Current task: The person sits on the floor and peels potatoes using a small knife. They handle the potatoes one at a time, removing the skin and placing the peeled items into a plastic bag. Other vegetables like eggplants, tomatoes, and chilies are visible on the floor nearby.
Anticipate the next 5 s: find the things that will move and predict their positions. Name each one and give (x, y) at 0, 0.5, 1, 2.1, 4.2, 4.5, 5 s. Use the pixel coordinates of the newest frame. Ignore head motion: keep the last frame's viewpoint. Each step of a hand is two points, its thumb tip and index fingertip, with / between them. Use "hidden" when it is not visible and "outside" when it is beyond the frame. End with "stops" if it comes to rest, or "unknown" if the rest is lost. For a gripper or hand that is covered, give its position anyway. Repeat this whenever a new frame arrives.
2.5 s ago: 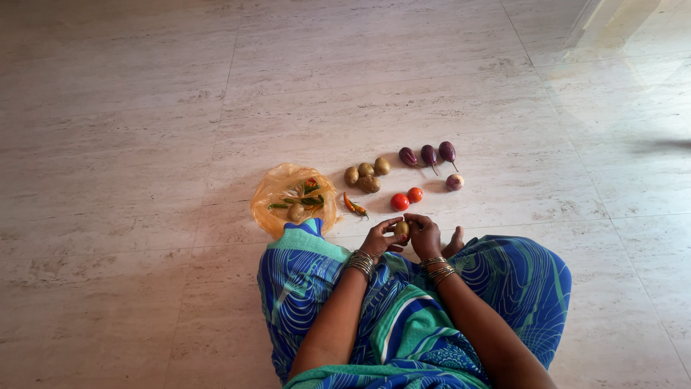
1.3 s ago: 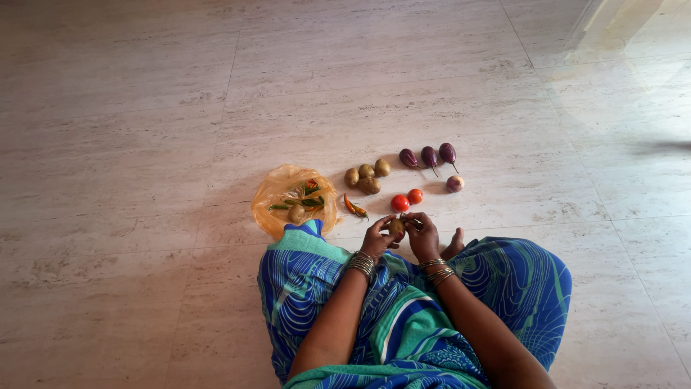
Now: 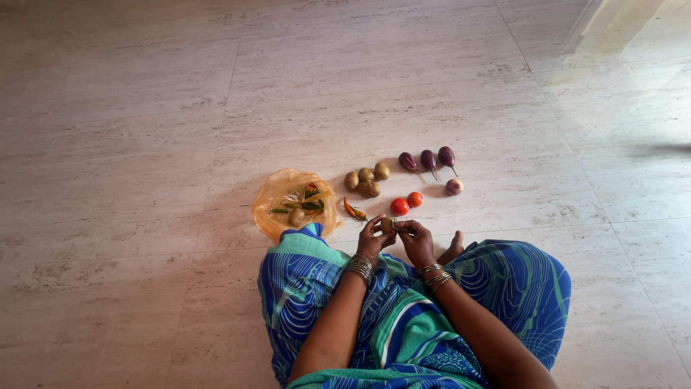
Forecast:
small brown potato: (387, 225) (389, 223) (396, 231) (399, 179) stops
small dark knife: (396, 229) (403, 230) (406, 227) (396, 233) (405, 237) (402, 236) (408, 241)
left hand: (393, 232)/(385, 216) (394, 231)/(388, 214) (399, 238)/(395, 220) (398, 178)/(406, 162) (518, 371)/(565, 376) (436, 266)/(466, 250) (387, 209)/(394, 194)

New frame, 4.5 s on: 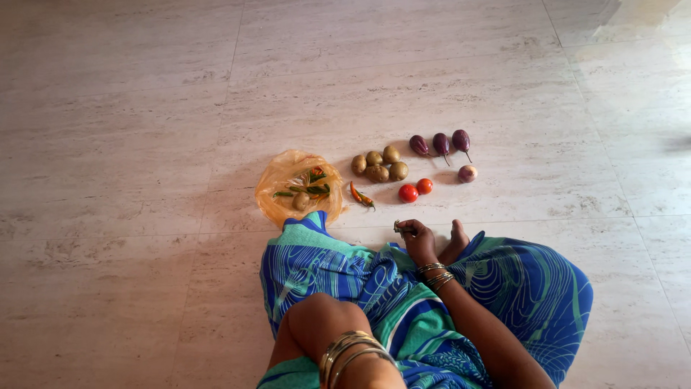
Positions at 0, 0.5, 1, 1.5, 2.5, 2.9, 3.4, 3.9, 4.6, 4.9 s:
small brown potato: (301, 201) (301, 201) (301, 201) hidden hidden hidden hidden hidden (391, 215) (399, 215)
left hand: (409, 322)/(438, 318) (383, 212)/(390, 197) (290, 167)/(293, 164) (313, 179)/(310, 171) (317, 169)/(308, 156) (305, 188)/(298, 185) (310, 190)/(303, 188) (347, 184)/(337, 186) (387, 203)/(395, 212) (394, 205)/(404, 211)

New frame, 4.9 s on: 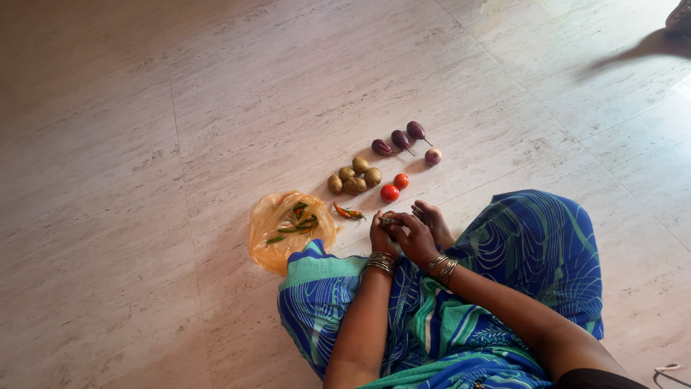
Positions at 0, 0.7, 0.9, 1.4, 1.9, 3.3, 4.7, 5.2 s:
small dark knife: (389, 221) (381, 237) (383, 237) (371, 226) (365, 234) (383, 231) (387, 222) (405, 221)
left hand: (378, 211)/(389, 214) (362, 216)/(374, 215) (365, 218)/(377, 219) (366, 221)/(375, 221) (358, 225)/(367, 221) (368, 222)/(380, 226) (370, 215)/(390, 217) (372, 207)/(392, 211)
right hand: (396, 227)/(392, 218) (389, 236)/(384, 233) (389, 236)/(386, 229) (380, 225)/(373, 222) (368, 235)/(364, 232) (386, 230)/(383, 227) (391, 226)/(388, 219) (408, 221)/(403, 213)

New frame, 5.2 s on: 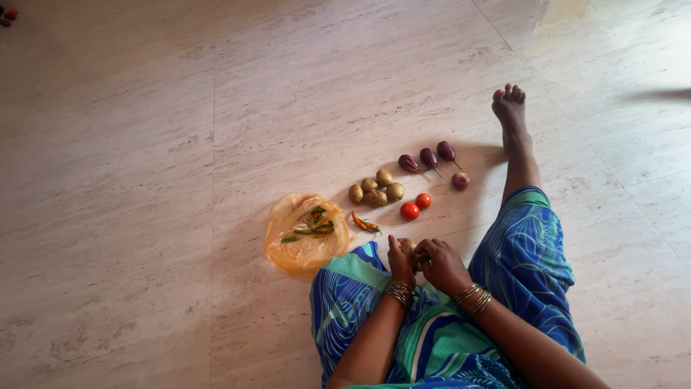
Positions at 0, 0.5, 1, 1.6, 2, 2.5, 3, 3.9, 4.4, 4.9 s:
small brown potato: (408, 250) (401, 255) (395, 254) (403, 257) (391, 250) (406, 256) (395, 252) (408, 250) (399, 251) (404, 255)
small dark knife: (420, 259) (415, 257) (402, 264) (408, 246) (399, 260) (412, 243) (406, 256) (416, 249) (406, 254) (409, 254)
left hand: (387, 236)/(408, 242) (384, 243)/(402, 248) (381, 245)/(398, 247) (393, 244)/(404, 253) (378, 242)/(391, 239) (400, 242)/(409, 246) (389, 239)/(396, 241) (398, 239)/(408, 244) stops
right hand: (423, 259)/(419, 251) (415, 258)/(413, 248) (403, 267)/(399, 258) (411, 247)/(409, 240) (404, 259)/(400, 254) (414, 245)/(414, 237) (408, 257)/(406, 249) (414, 251)/(415, 245) (407, 258)/(405, 252) (407, 259)/(407, 251)

